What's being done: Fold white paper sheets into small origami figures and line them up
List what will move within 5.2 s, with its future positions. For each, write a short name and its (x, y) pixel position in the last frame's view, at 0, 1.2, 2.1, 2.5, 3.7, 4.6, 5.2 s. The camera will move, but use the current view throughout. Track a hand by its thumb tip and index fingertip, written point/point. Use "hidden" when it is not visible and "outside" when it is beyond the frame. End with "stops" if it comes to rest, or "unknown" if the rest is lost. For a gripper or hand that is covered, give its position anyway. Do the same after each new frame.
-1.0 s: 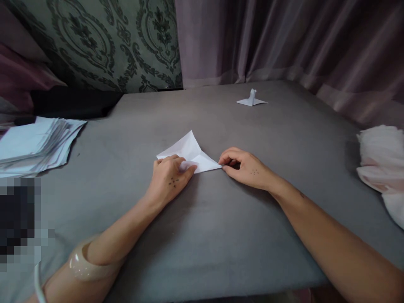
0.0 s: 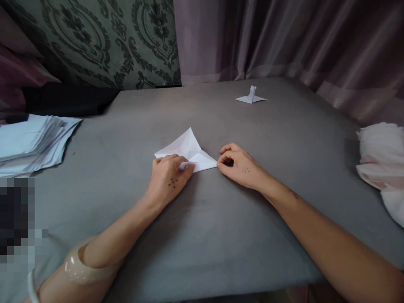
left hand: (193, 165)/(190, 170) (192, 166)/(190, 171) (191, 172)/(190, 172) (183, 172)/(188, 175) (191, 170)/(198, 169) (192, 169)/(199, 170) (195, 175)/(202, 172)
right hand: (220, 165)/(219, 169) (231, 156)/(231, 149) (221, 173)/(206, 171) (220, 172)/(206, 171) (211, 175)/(196, 171) (212, 180)/(197, 174) (222, 169)/(210, 172)

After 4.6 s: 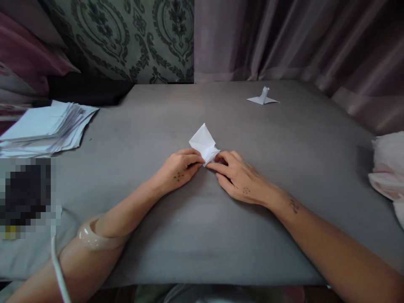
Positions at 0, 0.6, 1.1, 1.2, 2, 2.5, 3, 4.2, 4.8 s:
left hand: (201, 163)/(207, 165) (204, 168)/(210, 166) (204, 169)/(209, 167) (203, 168)/(209, 168) (195, 160)/(211, 145) (192, 165)/(203, 155) (201, 156)/(207, 154) (195, 160)/(211, 152) (204, 161)/(203, 162)
right hand: (220, 174)/(205, 168) (230, 165)/(217, 167) (226, 161)/(222, 165) (226, 162)/(220, 165) (220, 169)/(208, 167) (220, 170)/(206, 168) (220, 171)/(207, 167) (220, 172)/(205, 169) (222, 173)/(205, 169)

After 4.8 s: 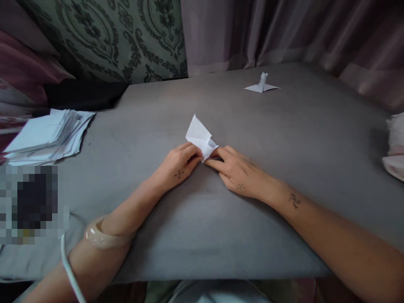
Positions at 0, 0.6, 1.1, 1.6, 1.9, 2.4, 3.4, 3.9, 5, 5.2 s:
left hand: (201, 157)/(201, 158) (201, 163)/(207, 164) (202, 165)/(211, 161) (200, 165)/(214, 158) (203, 165)/(212, 159) (209, 160)/(206, 157) (207, 157)/(206, 160) (204, 155)/(205, 159) (204, 164)/(214, 160) (203, 165)/(215, 159)
right hand: (221, 168)/(203, 165) (225, 162)/(208, 161) (225, 153)/(225, 163) (225, 152)/(228, 161) (226, 152)/(229, 159) (225, 149)/(222, 146) (226, 149)/(214, 147) (231, 145)/(222, 135) (232, 150)/(222, 151) (228, 148)/(228, 141)

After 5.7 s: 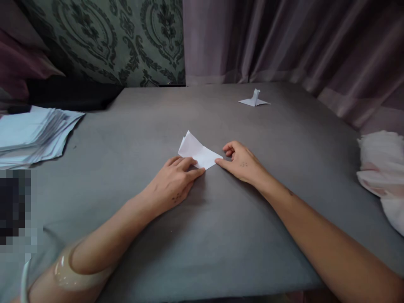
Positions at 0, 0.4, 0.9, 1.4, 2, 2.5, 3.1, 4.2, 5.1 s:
partly folded white paper: (198, 152) (199, 153) (197, 151) (194, 152) (193, 155) (193, 151) (191, 150) stops
left hand: (195, 176)/(206, 171) (192, 173)/(202, 172) (179, 152)/(173, 131) (187, 171)/(193, 173) (199, 173)/(193, 176) (197, 161)/(193, 161) (197, 165)/(199, 165) (198, 164)/(203, 165) (197, 169)/(207, 169)
right hand: (217, 160)/(224, 151) (228, 152)/(226, 150) (214, 155)/(212, 147) (221, 159)/(214, 163) (220, 166)/(214, 168) (217, 163)/(218, 166) (228, 163)/(222, 162) (217, 160)/(216, 163) (225, 156)/(223, 154)

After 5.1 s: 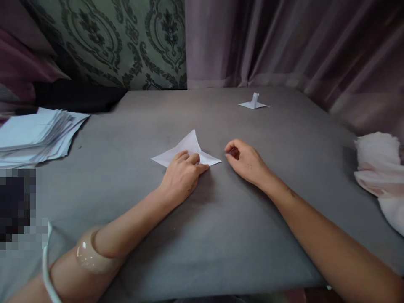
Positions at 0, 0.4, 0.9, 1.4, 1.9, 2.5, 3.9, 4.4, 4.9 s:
left hand: (199, 168)/(209, 169) (197, 168)/(202, 156) (184, 165)/(176, 166) (179, 160)/(186, 163) (189, 156)/(175, 156) (189, 163)/(191, 161) (197, 172)/(204, 174) (194, 172)/(210, 171) (194, 171)/(214, 167)
right hand: (226, 156)/(224, 155) (219, 167)/(206, 167) (218, 169)/(202, 169) (216, 170)/(200, 169) (215, 171)/(199, 169) (215, 172)/(198, 169) (217, 154)/(215, 163) (219, 157)/(220, 163) (230, 148)/(228, 153)

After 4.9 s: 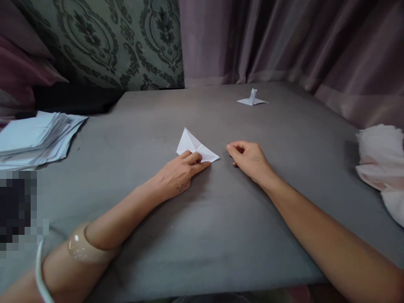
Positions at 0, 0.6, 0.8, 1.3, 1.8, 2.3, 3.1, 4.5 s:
partly folded white paper: (194, 147) (194, 147) (194, 147) (195, 150) (194, 151) (193, 154) (195, 158) (199, 151)
left hand: (191, 170)/(212, 165) (195, 169)/(216, 161) (198, 168)/(217, 160) (192, 170)/(202, 169) (184, 182)/(199, 171) (170, 159)/(184, 138) (178, 141)/(183, 146) (187, 147)/(167, 128)
right hand: (227, 146)/(226, 150) (225, 149)/(224, 154) (225, 150)/(223, 154) (221, 160)/(219, 152) (217, 160)/(219, 152) (217, 162)/(210, 154) (233, 137)/(230, 134) (219, 151)/(215, 145)

